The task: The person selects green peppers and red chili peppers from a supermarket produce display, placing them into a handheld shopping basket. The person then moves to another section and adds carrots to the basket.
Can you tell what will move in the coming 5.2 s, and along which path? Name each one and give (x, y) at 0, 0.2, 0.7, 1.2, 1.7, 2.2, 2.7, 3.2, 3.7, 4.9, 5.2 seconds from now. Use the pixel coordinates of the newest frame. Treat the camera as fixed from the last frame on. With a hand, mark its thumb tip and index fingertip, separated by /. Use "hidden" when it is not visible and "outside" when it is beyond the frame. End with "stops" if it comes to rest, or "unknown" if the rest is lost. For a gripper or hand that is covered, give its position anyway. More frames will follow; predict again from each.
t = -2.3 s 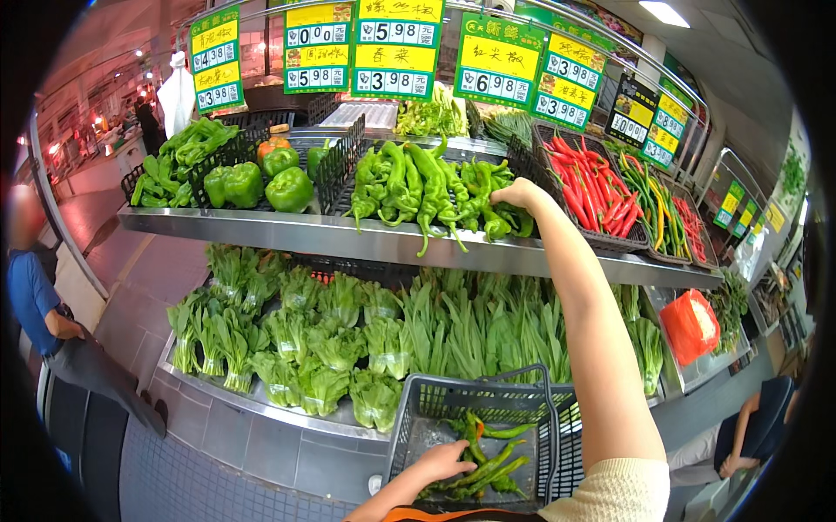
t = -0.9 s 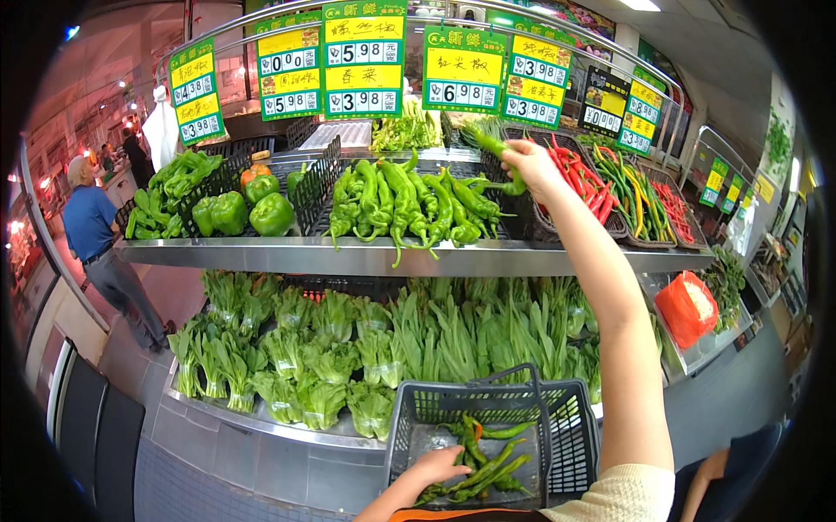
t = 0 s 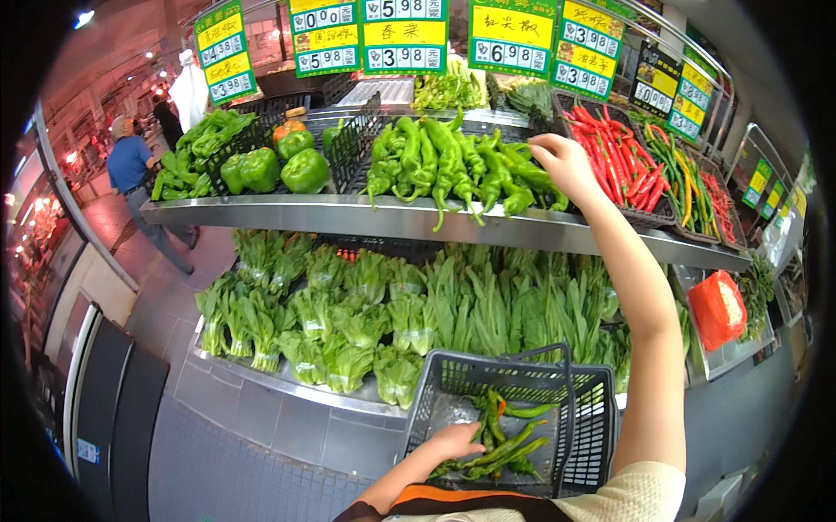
long bright green pepper: hidden hidden (512, 464) (512, 464) (518, 438) (480, 426) (407, 412) (411, 414) (425, 417) stops
green pepper with bent olive tip: hidden hidden (510, 429) (510, 429) (510, 429) (510, 429) (494, 415) (496, 410) (495, 406) (488, 407) (472, 428)
long yellowish-green pepper: (503, 449) (503, 449) (503, 449) (503, 449) (503, 449) (503, 449) (503, 449) (503, 449) (512, 432) (503, 427) (492, 430)
left hand: (484, 450)/(477, 425) (479, 450)/(471, 427) (448, 441)/(438, 428) (453, 437)/(442, 426) (518, 454)/(532, 429) (465, 444)/(454, 435) (436, 432)/(421, 424) (436, 433)/(422, 425) (435, 430)/(429, 424) (439, 430)/(430, 425) (444, 429)/(433, 423)
right hand: (532, 148)/(533, 144) (571, 269)/(565, 255) (539, 435)/(535, 423) (523, 423)/(524, 415) (542, 450)/(533, 442) (512, 423)/(520, 410) (498, 429)/(490, 420) (515, 442)/(515, 430) (505, 430)/(502, 438) (494, 439)/(506, 411) (488, 450)/(485, 431)

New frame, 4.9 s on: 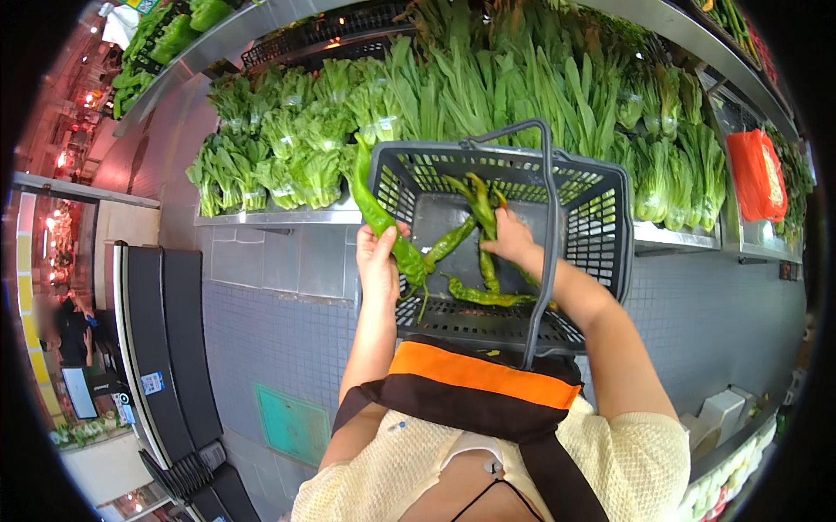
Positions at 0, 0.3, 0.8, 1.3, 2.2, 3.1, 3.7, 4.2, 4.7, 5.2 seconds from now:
long bright green pepper: (375, 215) (381, 210) (394, 219) (374, 222) (370, 227) (399, 216) (414, 232) stops
green pepper with bent olive tip: (481, 209) (459, 232) (425, 226) (418, 235) (406, 227) (418, 219) hidden hidden hidden hidden
long yellowish-green pepper: (494, 232) (476, 234) (449, 224) (445, 231) (405, 232) (434, 237) (426, 223) stops
green pepper with orange-red tip: (487, 265) (487, 265) (487, 265) (487, 265) (484, 244) (521, 239) (537, 261) outside outside outside
left hand: (393, 228)/(384, 222) (400, 227)/(390, 221) (425, 236)/(414, 220) (405, 230)/(398, 217) (404, 236)/(393, 211) (439, 243)/(418, 215) (498, 227)/(496, 220) (486, 243)/(487, 239) (492, 243)/(487, 230) (496, 249)/(490, 233)
right hand: (485, 248)/(499, 214) (474, 261)/(472, 237) (435, 248)/(425, 238) (438, 228)/(425, 227) (480, 257)/(486, 248) (528, 252)/(515, 230) (559, 290)/(549, 258) outside outside outside

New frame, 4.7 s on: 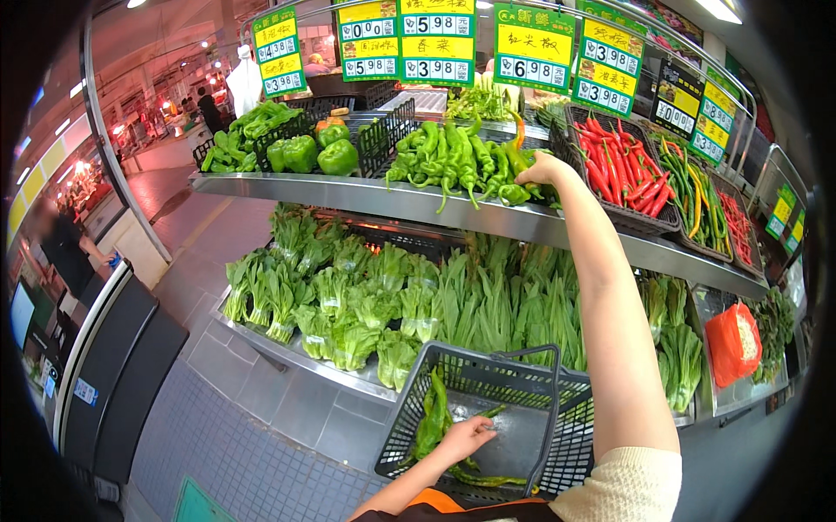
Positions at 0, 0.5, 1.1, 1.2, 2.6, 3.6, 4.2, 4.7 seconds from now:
long yellowish-green pepper: (441, 410) (441, 410) (441, 410) (441, 410) (441, 410) (441, 429) (481, 426) (445, 403)
green pepper with orange-red tip: (520, 157) (514, 109) (534, 172) (535, 171) hidden hidden hidden hidden
slender green pepper with curled yellow tip: (486, 480) (486, 480) (486, 480) (486, 480) (482, 442) (416, 398) (428, 400) (443, 395)
left hand: (493, 434)/(490, 425) (496, 439)/(492, 427) (498, 443)/(495, 432) (498, 443)/(494, 432) (444, 438)/(437, 423) (403, 403)/(417, 402) (413, 399)/(427, 394) (442, 422)/(437, 403)
right hand: (518, 183)/(533, 166) (519, 136)/(533, 126) (541, 150)/(543, 152) (540, 150)/(540, 152) (490, 437)/(484, 438) (449, 447)/(447, 441) (491, 439)/(478, 436) (455, 450)/(457, 441)

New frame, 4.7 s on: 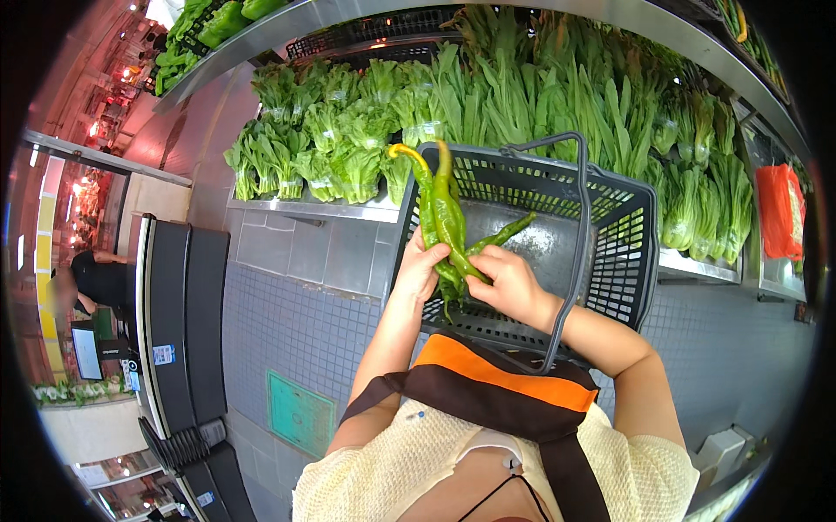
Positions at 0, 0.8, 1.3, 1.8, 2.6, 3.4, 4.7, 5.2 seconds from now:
long yellowish-green pepper: (451, 219) (425, 237) (416, 243) (424, 232) (490, 230) stops
slender green pepper with curled yellow tip: (426, 209) (400, 219) (400, 233) (406, 235) (477, 253) stops
long wrinkled olive-green pepper: (496, 238) (496, 238) (496, 238) (524, 247) (436, 255) (363, 261) (63, 221) outside
left hand: (450, 243)/(444, 220) (423, 231)/(419, 220) (413, 232)/(416, 224) (424, 232)/(419, 220) (447, 228)/(460, 220) (395, 220)/(394, 203) (405, 192)/(420, 164) (472, 210)/(475, 211)
right hand: (470, 278)/(472, 266) (489, 243)/(486, 237) (513, 239)/(523, 235) (520, 243)/(532, 243) (493, 261)/(485, 244) (479, 276)/(485, 251) (479, 265)/(465, 194) outside

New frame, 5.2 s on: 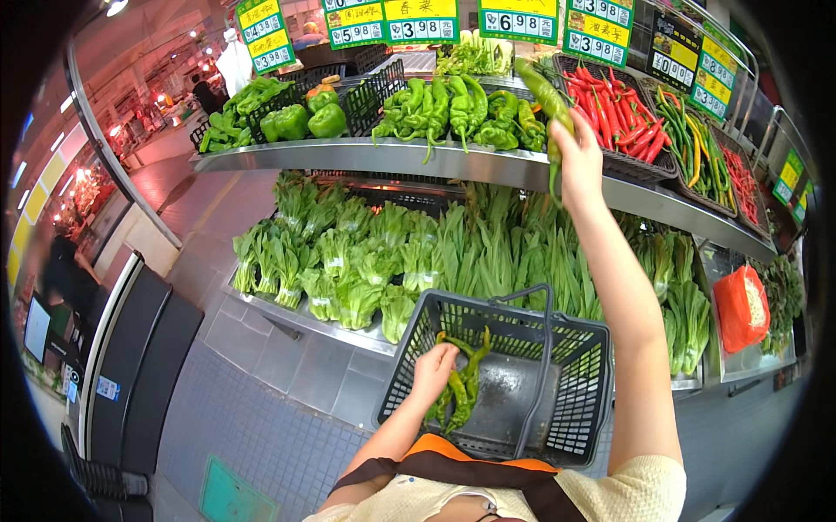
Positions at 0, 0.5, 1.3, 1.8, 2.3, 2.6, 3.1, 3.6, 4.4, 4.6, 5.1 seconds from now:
long wrinkled olive-green pepper: (553, 111) (539, 132) (537, 111) (501, 84) (452, 276) (447, 344) (450, 364) (457, 346) (467, 299) (545, 101) (528, 110)
left hand: (455, 351)/(456, 352) (456, 357)/(449, 357) (461, 369)/(452, 365) (461, 371)/(452, 366) (447, 353)/(421, 328) (456, 350)/(436, 311) (453, 351)/(456, 322) (463, 354)/(451, 316) (442, 345)/(434, 321) (448, 348)/(448, 338) (446, 353)/(446, 350)
right hand: (555, 123)/(567, 111) (558, 132)/(560, 113) (549, 126)/(548, 121) (547, 127)/(550, 111) (511, 265)/(494, 237) (487, 290)/(480, 266) (463, 310)/(457, 288) (472, 317)/(460, 294) (481, 295)/(477, 263) (577, 110)/(587, 79) (536, 120)/(529, 91)

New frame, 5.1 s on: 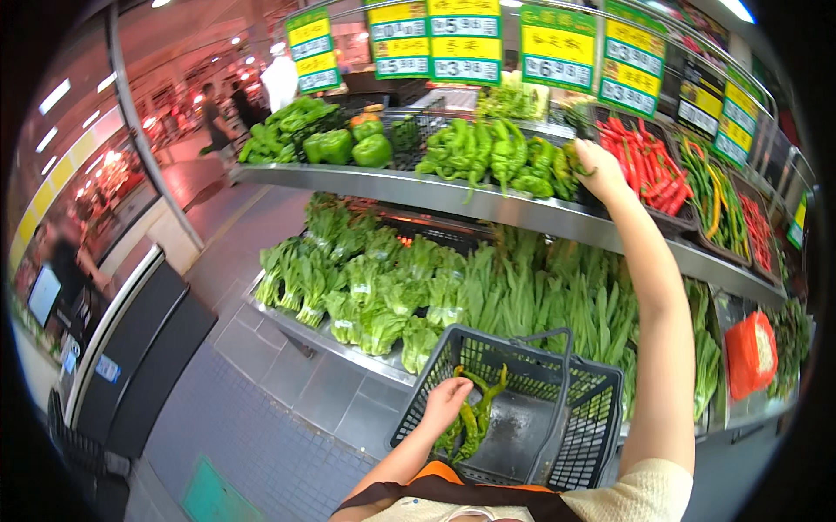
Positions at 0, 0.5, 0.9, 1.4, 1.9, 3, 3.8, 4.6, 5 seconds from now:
long yellowish-green pepper: (485, 405) (485, 405) (485, 405) (485, 405) (485, 405) (485, 405) (438, 381) (418, 374) (419, 375)
slender green pepper with curled yellow tip: (469, 420) (469, 420) (469, 420) (469, 420) (466, 401) (438, 377) (437, 392) (424, 390) (427, 392)
left hand: (470, 386)/(469, 383) (484, 390)/(482, 386) (484, 391)/(480, 388) (443, 369)/(452, 373) (442, 374)/(445, 374) (431, 366)/(434, 357) (441, 373)/(446, 367) (414, 369)/(422, 360) (413, 367)/(422, 359)
right hand: (577, 172)/(574, 144) (583, 188)/(582, 173) (572, 175)/(570, 169) (550, 425)/(549, 429) (475, 427)/(471, 419) (488, 414)/(488, 418) (482, 377)/(474, 378) (479, 437)/(478, 435) (473, 433)/(470, 426)

